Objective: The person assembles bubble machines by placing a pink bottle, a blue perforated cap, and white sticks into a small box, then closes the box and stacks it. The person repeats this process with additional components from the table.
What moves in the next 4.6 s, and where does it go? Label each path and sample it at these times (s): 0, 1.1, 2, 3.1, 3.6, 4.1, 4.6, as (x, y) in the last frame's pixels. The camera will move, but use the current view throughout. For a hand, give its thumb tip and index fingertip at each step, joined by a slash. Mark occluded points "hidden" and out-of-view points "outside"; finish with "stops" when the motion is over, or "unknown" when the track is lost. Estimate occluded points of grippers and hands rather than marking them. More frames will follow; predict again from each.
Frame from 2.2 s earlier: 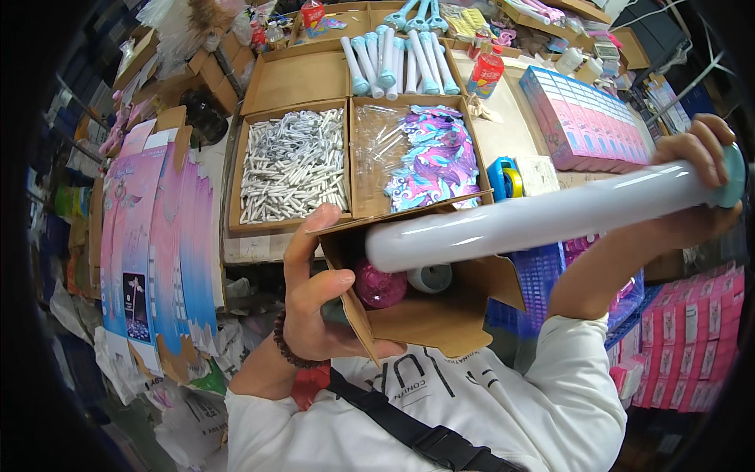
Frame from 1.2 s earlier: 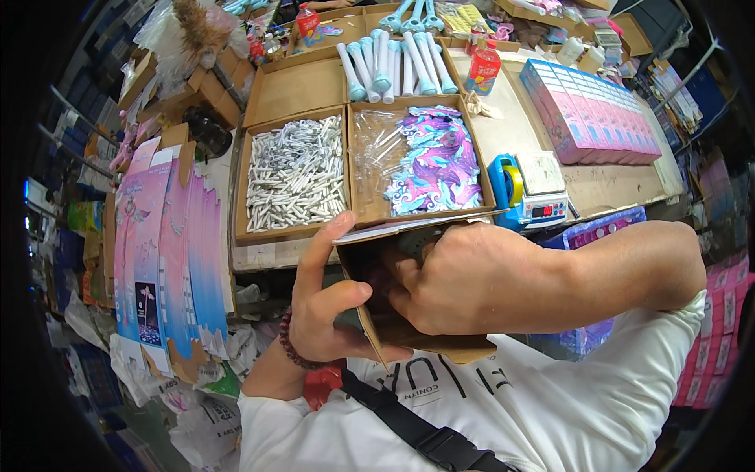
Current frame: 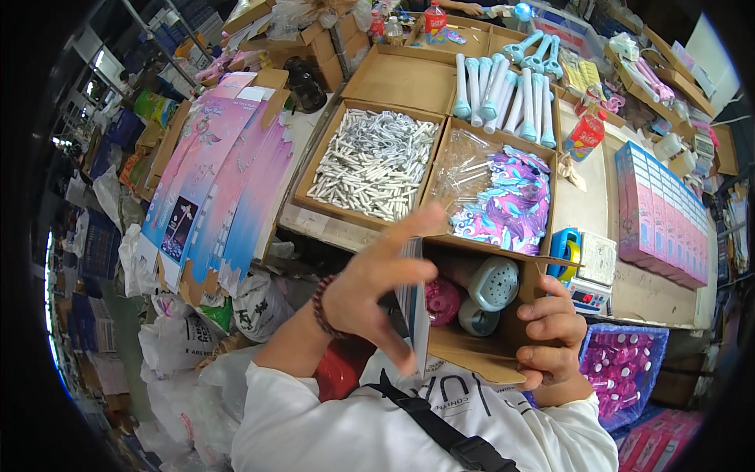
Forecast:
pink and blue cardboard box: (478, 309) (429, 280) (417, 257) (404, 253) (401, 279) (404, 269) (404, 245)
white tube with blue perforated cap: (488, 281) (456, 278) (449, 232) (442, 227) (420, 292) (428, 275) (444, 221)
small bunch of white sticks: hidden (370, 153) (353, 90) hidden hidden hidden hidden
clear plastic stick in wrapper: hidden hidden hidden hidden hidden (447, 165) (286, 202)
left hand: (415, 352)/(428, 254) (369, 165)/(370, 162) (354, 97)/(352, 87) (323, 226)/(312, 149) (430, 189)/(436, 177) (434, 171)/(440, 158) (216, 257)/(189, 195)
right hand: (511, 400)/(519, 354) (463, 394)/(484, 346) (435, 355)/(465, 303) (423, 349)/(453, 301) (401, 395)/(425, 357) (409, 383)/(434, 341) (419, 342)/(450, 288)

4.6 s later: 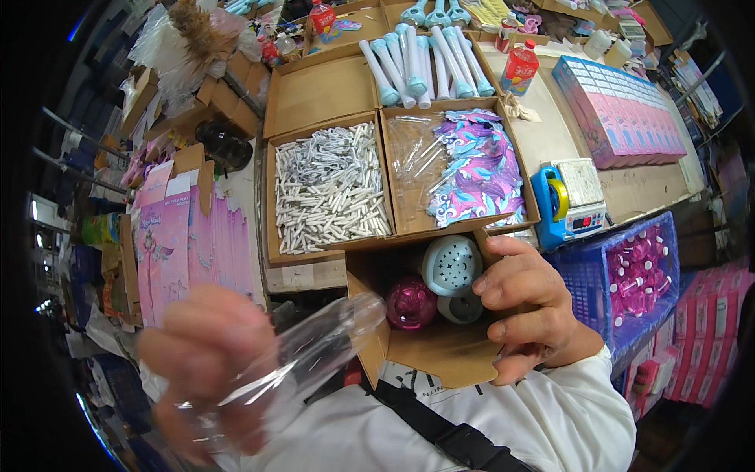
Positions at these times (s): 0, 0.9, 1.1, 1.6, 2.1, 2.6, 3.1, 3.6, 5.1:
pink and blue cardboard box: (425, 309) (410, 307) (417, 299) (407, 289) (416, 276) (408, 278) stops
white tube with blue perforated cap: (452, 265) (439, 272) (435, 271) (426, 277) (434, 269) (428, 258) (428, 261) (433, 251) (430, 249)
purple and blue wing cutout: hidden hidden hidden (491, 117) (475, 123) (507, 160) (447, 163) (468, 196) (416, 189)
left hand: (275, 448)/(213, 432) (399, 392)/(347, 314) (396, 379)/(340, 306) (366, 342)/(319, 258) (359, 326)/(344, 283) (375, 340)/(328, 284) (373, 359)/(333, 295) (390, 360)/(338, 289) (384, 358)/(333, 283)
right hand: (484, 389)/(491, 332) (535, 139)/(530, 129) (519, 151)/(509, 132) (500, 122)/(498, 118) (483, 126)/(482, 126) (508, 154)/(507, 151) (456, 168)/(451, 164) (479, 182)/(476, 181) (435, 185)/(437, 177)

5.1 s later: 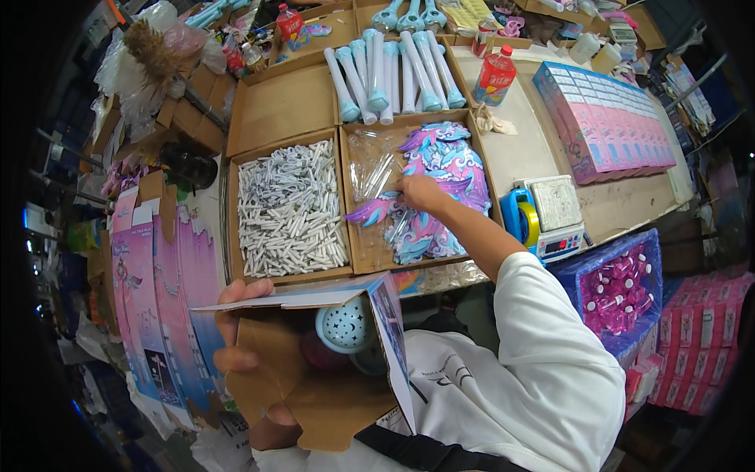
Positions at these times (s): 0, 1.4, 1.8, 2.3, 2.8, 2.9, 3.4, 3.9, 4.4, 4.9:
pink and blue cardboard box: (319, 356) (319, 348) (313, 345) (328, 363) (343, 377) (349, 377) (349, 359) (355, 365) (358, 362) (364, 366)
white tube with blue perforated cap: (346, 324) (346, 309) (343, 313) (354, 333) (356, 360) (360, 361) (363, 344) (369, 346) (368, 353) (368, 362)
purple and blue wing cutout: (380, 209) (478, 153) (469, 146) (479, 116) (406, 454) (348, 470) hidden hidden hidden hidden
left hand: (297, 426)/(248, 359) (287, 414)/(243, 344) (291, 412)/(243, 343) (309, 420)/(262, 359) (349, 427)/(279, 360) (353, 426)/(287, 361) (364, 413)/(301, 359) (361, 418)/(308, 362) (358, 422)/(309, 363) (353, 417)/(274, 392)
right hand: (399, 205)/(402, 195) (499, 144)/(492, 131) (497, 145)/(493, 132) (506, 134)/(501, 113) (502, 460)/(468, 455) outside/(375, 467) (363, 436)/(367, 421) (387, 415)/(403, 405) (401, 417)/(392, 392) (469, 361)/(479, 339)

